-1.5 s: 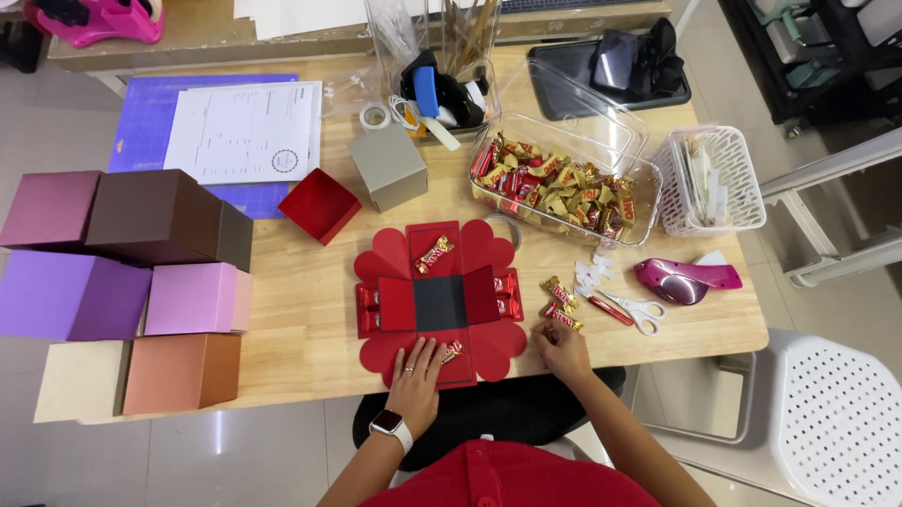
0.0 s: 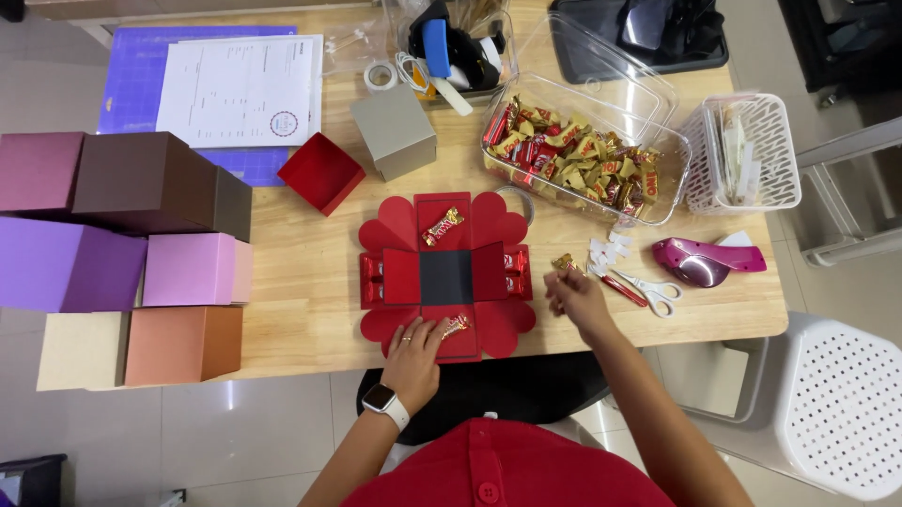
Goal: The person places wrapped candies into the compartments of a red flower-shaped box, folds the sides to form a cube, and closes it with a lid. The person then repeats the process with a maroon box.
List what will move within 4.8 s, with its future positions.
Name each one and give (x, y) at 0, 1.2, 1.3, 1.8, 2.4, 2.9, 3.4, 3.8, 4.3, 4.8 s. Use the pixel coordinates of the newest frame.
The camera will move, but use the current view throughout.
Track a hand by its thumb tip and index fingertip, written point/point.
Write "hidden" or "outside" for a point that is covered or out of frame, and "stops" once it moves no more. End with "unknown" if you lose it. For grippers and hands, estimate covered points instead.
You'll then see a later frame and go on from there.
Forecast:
red flower-shaped folding box: (445, 277) (444, 280) (436, 281) (423, 280) (425, 280) (435, 288) (446, 292) (455, 300) (452, 305) (464, 316)
left hand: (431, 364)/(448, 322) (406, 301)/(389, 295) (396, 287)/(381, 282) (389, 244)/(371, 234) (365, 255)/(366, 243) (402, 266)/(391, 260) (427, 256)/(403, 237) (420, 251)/(404, 246) (421, 252)/(404, 251) (471, 277)/(444, 239)
right hand: (549, 281)/(546, 280) (473, 244)/(464, 241) (473, 254)/(465, 251) (460, 254)/(459, 217) (422, 226)/(425, 218) (419, 227)/(431, 218) (453, 253)/(453, 224) (474, 272)/(473, 253) (449, 268)/(458, 232) (485, 228)/(476, 214)

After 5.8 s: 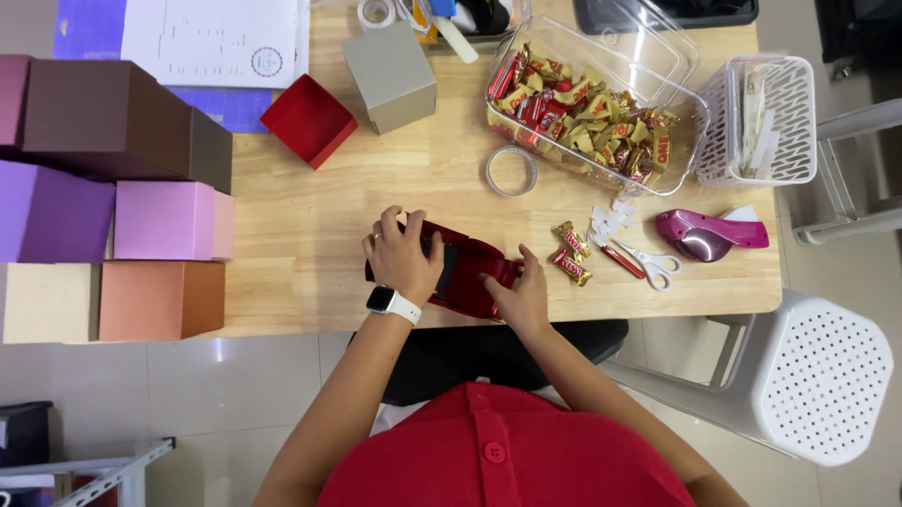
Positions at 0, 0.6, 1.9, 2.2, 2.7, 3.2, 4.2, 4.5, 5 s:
red flower-shaped folding box: (454, 270) (443, 276) (432, 278) (433, 270) (432, 283) (432, 276) (427, 291) (407, 269) (387, 260)
left hand: (435, 235)/(421, 217) (422, 248)/(405, 226) (421, 246)/(414, 224) (424, 251)/(413, 219) (417, 349)/(389, 243) (439, 334)/(384, 228) (426, 349)/(388, 251) (442, 322)/(402, 230) (412, 286)/(379, 227)
right hand: (482, 275)/(522, 245) (489, 279)/(493, 256) (429, 341)/(474, 251) (441, 321)/(471, 228) (456, 321)/(453, 222) (468, 336)/(448, 212) (444, 332)/(455, 226) (415, 318)/(429, 224) (435, 240)/(417, 207)

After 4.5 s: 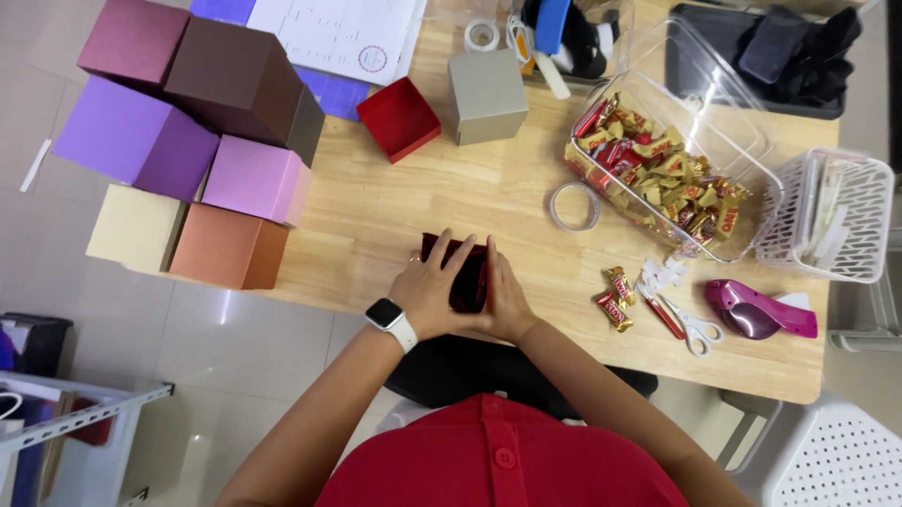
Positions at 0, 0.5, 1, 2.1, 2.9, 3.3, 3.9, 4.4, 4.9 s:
red flower-shaped folding box: (462, 275) (444, 262) (442, 260) (463, 259) (416, 272) (404, 288) (410, 293) (411, 290) (409, 278)
red square box lid: (399, 120) (399, 120) (387, 132) (519, 249) (471, 234) (466, 238) (480, 231) (538, 255) (548, 254)
left hand: (488, 331)/(469, 237) (462, 292)/(445, 230) (458, 287)/(446, 229) (474, 288)/(454, 215) (445, 303)/(384, 246) (419, 347)/(347, 271) (395, 383)/(351, 328) (375, 365)/(328, 307) (378, 312)/(356, 245)
right hand: (455, 324)/(491, 237) (490, 255)/(479, 220) (406, 159)/(398, 150) (514, 272)/(526, 213) (477, 235)/(460, 211) (473, 239)/(455, 214) (492, 229)/(471, 217) (528, 316)/(527, 255) (467, 322)/(461, 272)

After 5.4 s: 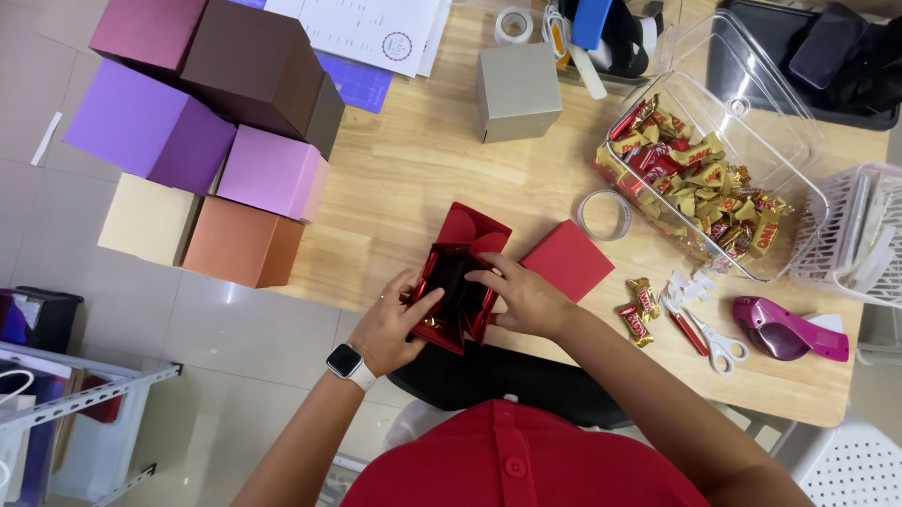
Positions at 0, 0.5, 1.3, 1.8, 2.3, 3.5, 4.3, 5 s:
red flower-shaped folding box: (457, 284) (456, 282) (454, 286) (452, 292) (465, 282) (484, 249) (474, 267) (473, 282)
red square box lid: (568, 262) (568, 262) (568, 262) (568, 262) (568, 262) (568, 262) (568, 262) (504, 230)
left hand: (425, 332)/(445, 291) (418, 330)/(430, 292) (430, 330)/(431, 288) (416, 331)/(414, 278) (451, 331)/(424, 242) (478, 309)/(448, 210) (463, 314)/(500, 247) (467, 309)/(491, 258)
right hand: (493, 317)/(468, 276) (511, 319)/(471, 290) (508, 323)/(474, 288) (520, 329)/(494, 271) (503, 314)/(492, 237) (511, 319)/(513, 202) (481, 299)/(484, 264) (517, 287)/(516, 191)

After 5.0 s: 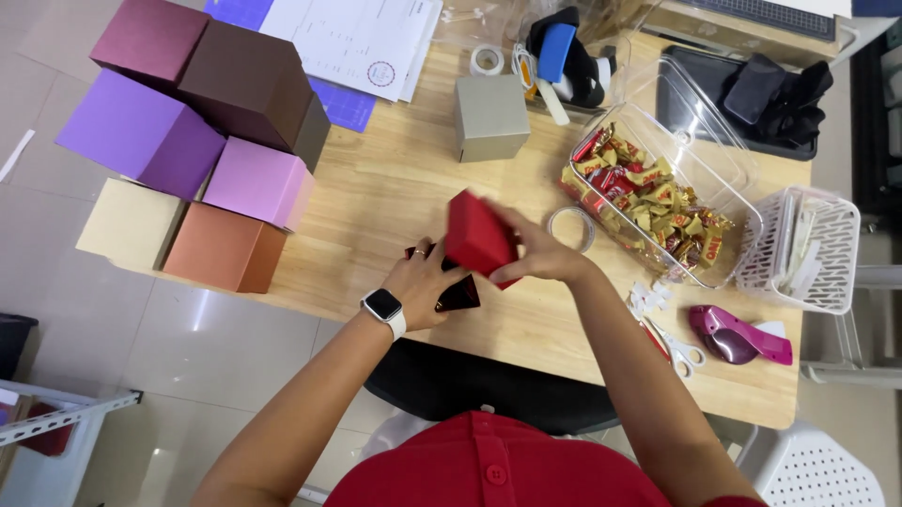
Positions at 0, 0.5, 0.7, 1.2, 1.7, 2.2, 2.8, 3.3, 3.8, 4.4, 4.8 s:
red flower-shaped folding box: (451, 286) (413, 281) (410, 273) (418, 278) (437, 284) (440, 286) (442, 276) hidden hidden (445, 255) (445, 255)
red square box lid: (481, 237) (449, 267) (442, 268) (446, 270) (447, 266) (443, 268) (436, 263) (460, 259) (464, 256) (511, 152) (564, 42)
left hand: (445, 312)/(468, 264) (450, 309)/(418, 268) (447, 305)/(400, 245) (441, 312)/(413, 234) (450, 306)/(422, 235) (453, 316)/(419, 235) (452, 299)/(422, 228) (446, 306)/(479, 219) (439, 291)/(479, 219) (472, 223)/(568, 78) (494, 144)/(506, 52)
right hand: (492, 288)/(491, 200) (463, 322)/(448, 230) (458, 323)/(448, 230) (461, 320)/(455, 228) (461, 311)/(451, 224) (462, 313)/(444, 230) (449, 308)/(430, 228) (535, 328)/(564, 272) (553, 366)/(578, 318) stops

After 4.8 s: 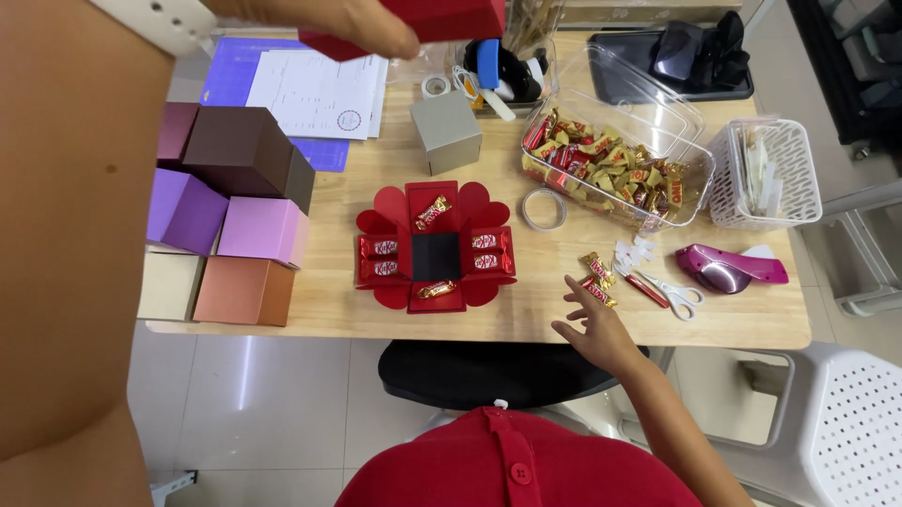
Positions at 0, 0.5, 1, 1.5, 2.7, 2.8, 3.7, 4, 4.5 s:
red square box lid: (423, 20) (444, 87) (470, 196) (493, 285) (578, 235) stops
left hand: (407, 112)/(397, 44) (433, 172)/outside (453, 248)/(485, 145) (495, 330)/(505, 247) (438, 287)/(412, 249) (442, 290)/(419, 251) (402, 271)/(363, 224) (357, 277)/(339, 274) (380, 294)/(354, 269)
right hand: (554, 326)/(567, 278) (552, 327)/(563, 278) (551, 320)/(560, 272) (539, 287)/(541, 260) (586, 229)/(609, 212) (545, 233)/(554, 212) (510, 274)/(514, 229) (588, 302)/(599, 285) (593, 314)/(598, 297)

